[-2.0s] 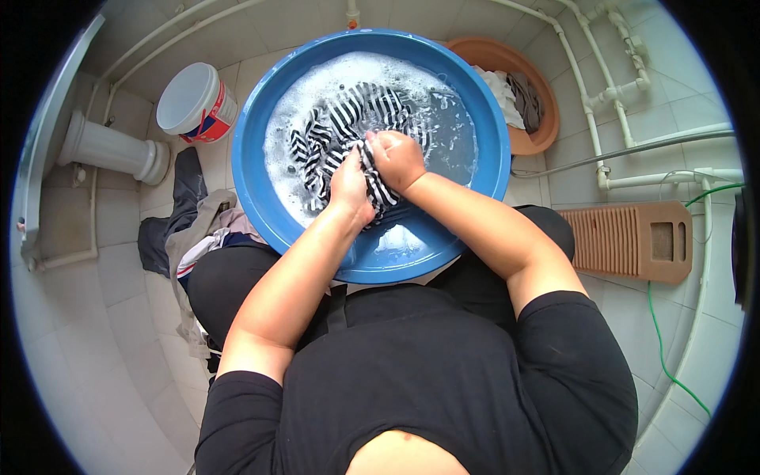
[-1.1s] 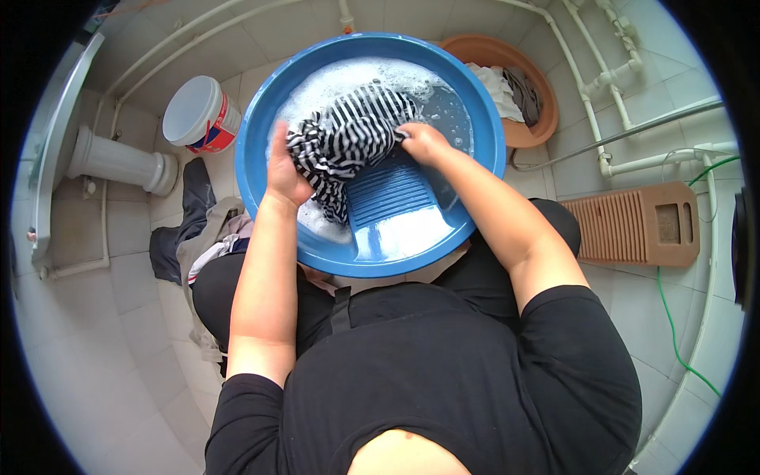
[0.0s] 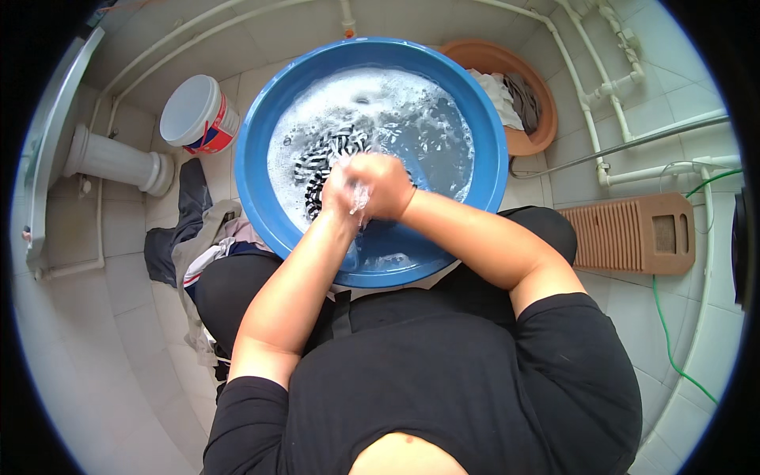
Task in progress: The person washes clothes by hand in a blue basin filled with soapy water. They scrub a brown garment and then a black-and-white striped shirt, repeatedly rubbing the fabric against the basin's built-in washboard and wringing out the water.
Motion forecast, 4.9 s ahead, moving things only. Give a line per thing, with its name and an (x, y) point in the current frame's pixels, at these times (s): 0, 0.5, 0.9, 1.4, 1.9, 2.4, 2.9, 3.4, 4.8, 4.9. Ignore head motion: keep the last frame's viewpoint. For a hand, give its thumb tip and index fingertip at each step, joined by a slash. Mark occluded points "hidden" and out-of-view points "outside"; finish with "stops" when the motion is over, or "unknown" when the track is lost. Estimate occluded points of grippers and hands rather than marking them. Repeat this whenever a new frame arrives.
black-and-white striped shirt: (332, 157) (344, 158) (350, 162) (371, 155) (362, 165) (346, 147) (346, 146) (356, 169) (393, 185) (391, 188)
left hand: (345, 157)/(364, 155) (351, 156)/(367, 159) (382, 160)/(397, 163) (310, 145)/(336, 139) (323, 138)/(351, 134) (344, 148)/(361, 153) (343, 154)/(365, 157) (409, 202)/(402, 199) (349, 181)/(318, 168) (348, 180)/(317, 176)
right hand: (343, 188)/(351, 181) (361, 153)/(365, 159) (372, 131)/(381, 138) (423, 123)/(423, 125) (384, 145)/(382, 128) (344, 181)/(353, 166) (355, 165)/(363, 162) (386, 139)/(387, 122) (423, 129)/(424, 129) (428, 136)/(428, 122)

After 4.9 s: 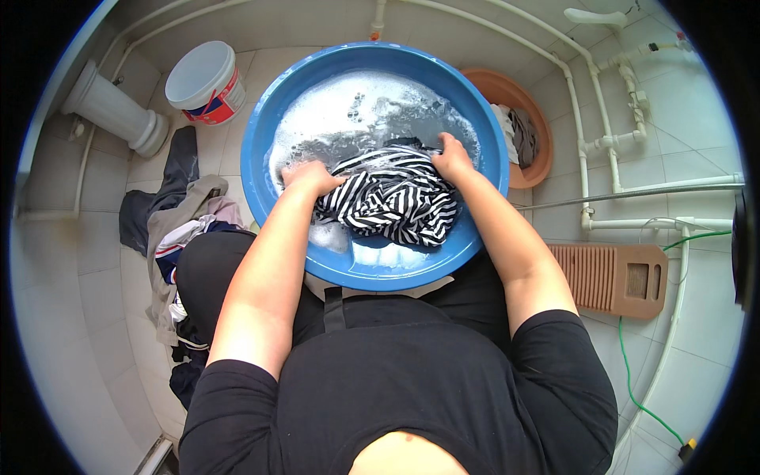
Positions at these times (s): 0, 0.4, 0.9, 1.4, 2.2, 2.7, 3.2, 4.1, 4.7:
black-and-white striped shirt: (389, 196) (384, 196) (385, 201) (391, 220) (408, 209) (402, 205) (411, 193) (389, 206) (391, 199)
left hand: (352, 179)/(319, 168) (333, 172)/(316, 167) (336, 129)/(359, 141) (362, 141)/(376, 148) (410, 156)/(416, 161) (332, 128)/(359, 136) (351, 141)/(371, 155) (345, 132)/(369, 139) (368, 151)/(395, 152)
right hand: (435, 153)/(437, 139) (420, 147)/(428, 143) (380, 173)/(381, 151) (367, 162)/(375, 169) (405, 124)/(407, 135) (350, 182)/(352, 165) (342, 197)/(359, 198) (379, 150)/(373, 149) (382, 136)/(376, 132)

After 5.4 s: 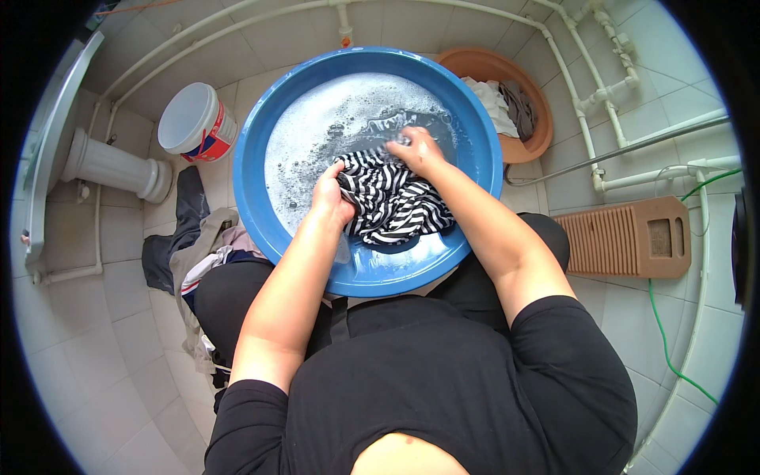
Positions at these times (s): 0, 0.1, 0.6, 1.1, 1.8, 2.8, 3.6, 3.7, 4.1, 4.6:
black-and-white striped shirt: (389, 199) (384, 207) (384, 217) (407, 195) (389, 200) (392, 203) (400, 180) stops
left hand: (345, 161)/(362, 159) (339, 160)/(357, 156) (344, 153)/(362, 157) (340, 163)/(357, 161) (357, 157)/(369, 157) (357, 146)/(377, 144) (337, 180)/(324, 183) (329, 173)/(313, 174) (316, 159)/(312, 158) (335, 152)/(350, 153)
right hand: (387, 147)/(404, 138) (363, 161)/(370, 145) (348, 171)/(357, 174) (329, 194)/(338, 193) (402, 148)/(412, 138) (382, 139)/(396, 133) (450, 134)/(453, 126) (427, 131)/(425, 119) (391, 148)/(407, 139) (324, 230)/(325, 212)

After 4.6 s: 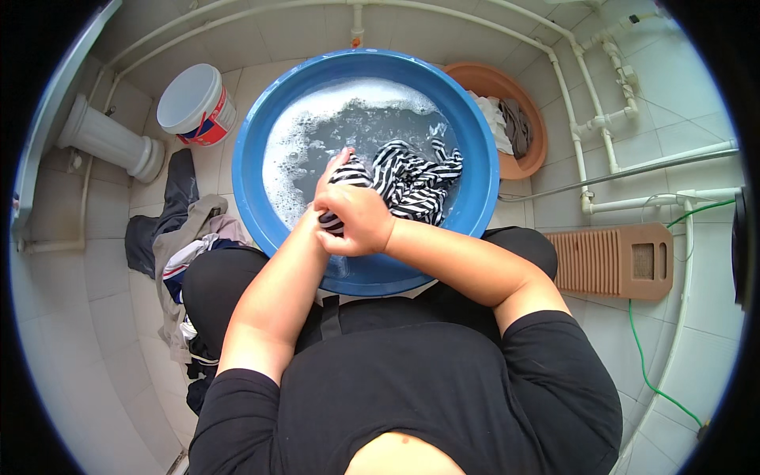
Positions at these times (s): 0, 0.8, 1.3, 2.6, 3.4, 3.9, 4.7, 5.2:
black-and-white striped shirt: (401, 180) (410, 180) (374, 176) (414, 168) (352, 166) (377, 149) (402, 173) (416, 161)
left hand: (340, 149)/(354, 152) (343, 159)/(351, 169) (328, 173)/(316, 161) (345, 162)/(362, 165) (303, 153)/(293, 149) (331, 192)/(320, 183) (345, 150)/(354, 168) (364, 162)/(375, 165)
right hand: (324, 223)/(326, 207) (338, 200)/(349, 201) (372, 168)/(384, 150) (347, 173)/(353, 178) (357, 165)/(364, 160) (373, 175)/(381, 154) (329, 218)/(340, 204) (368, 158)/(374, 168)

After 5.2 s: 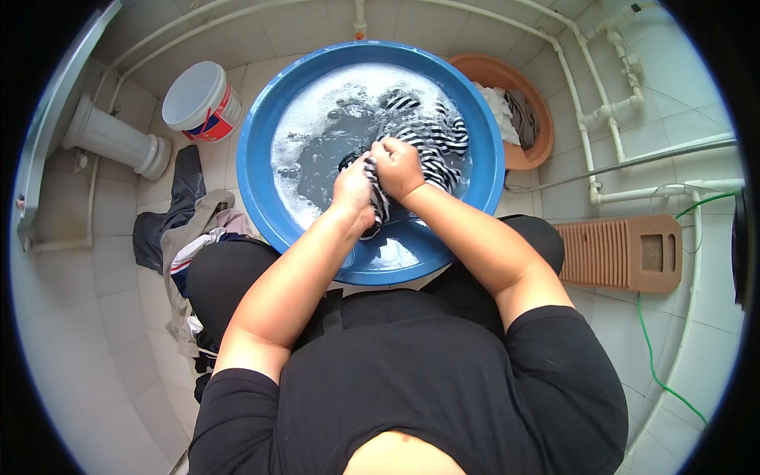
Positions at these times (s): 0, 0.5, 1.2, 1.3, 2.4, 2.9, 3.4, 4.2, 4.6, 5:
black-and-white striped shirt: (418, 148) (396, 155) (379, 155) (379, 156) (405, 147) (412, 153) (359, 165) (382, 154) (382, 169) (395, 159)
left hand: (366, 151)/(377, 154) (401, 181)/(397, 181) (338, 140)/(360, 141) (339, 144)/(360, 144) (355, 145)/(369, 152) (357, 149)/(372, 154) (314, 124)/(341, 121) (324, 129)/(352, 130) (361, 164)/(367, 156) (343, 139)/(362, 145)
right hand: (370, 146)/(377, 157) (392, 126)/(408, 137) (421, 135)/(436, 126) (420, 140)/(436, 131) (356, 156)/(361, 158) (359, 152)/(366, 159) (377, 149)/(381, 150) (411, 123)/(410, 125) (416, 149)/(425, 150) (340, 192)/(345, 175)

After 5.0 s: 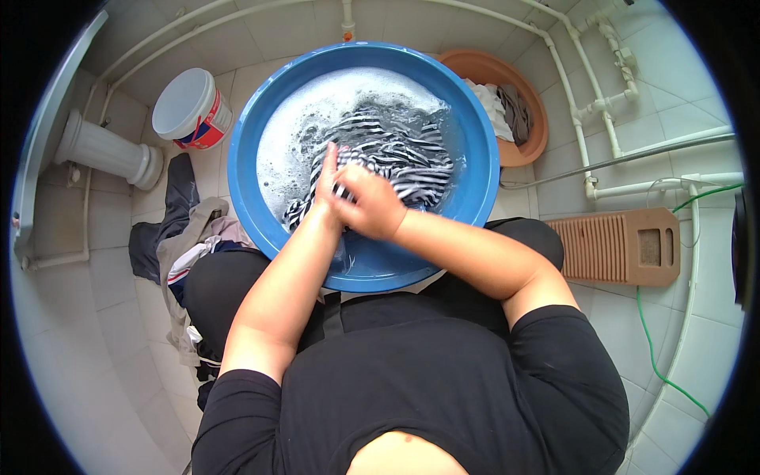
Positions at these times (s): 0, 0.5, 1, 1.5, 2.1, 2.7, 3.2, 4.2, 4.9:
black-and-white striped shirt: (386, 164) (371, 170) (345, 158) (377, 163) (383, 157) (383, 171) (379, 167) (373, 167) (367, 184)
left hand: (334, 145)/(354, 149) (337, 157)/(366, 166) (291, 124)/(313, 119) (353, 188)/(340, 174) (336, 152)/(356, 155) (340, 173)/(359, 169) (330, 169)/(346, 163) (326, 148)/(341, 146) (332, 145)/(364, 147)
right hand: (332, 200)/(336, 183) (329, 196)/(343, 202) (381, 169)/(385, 155) (401, 158)/(418, 161) (336, 189)/(353, 187) (330, 205)/(341, 211) (380, 119)/(375, 132) (303, 238)/(316, 224) (373, 131)/(387, 136)

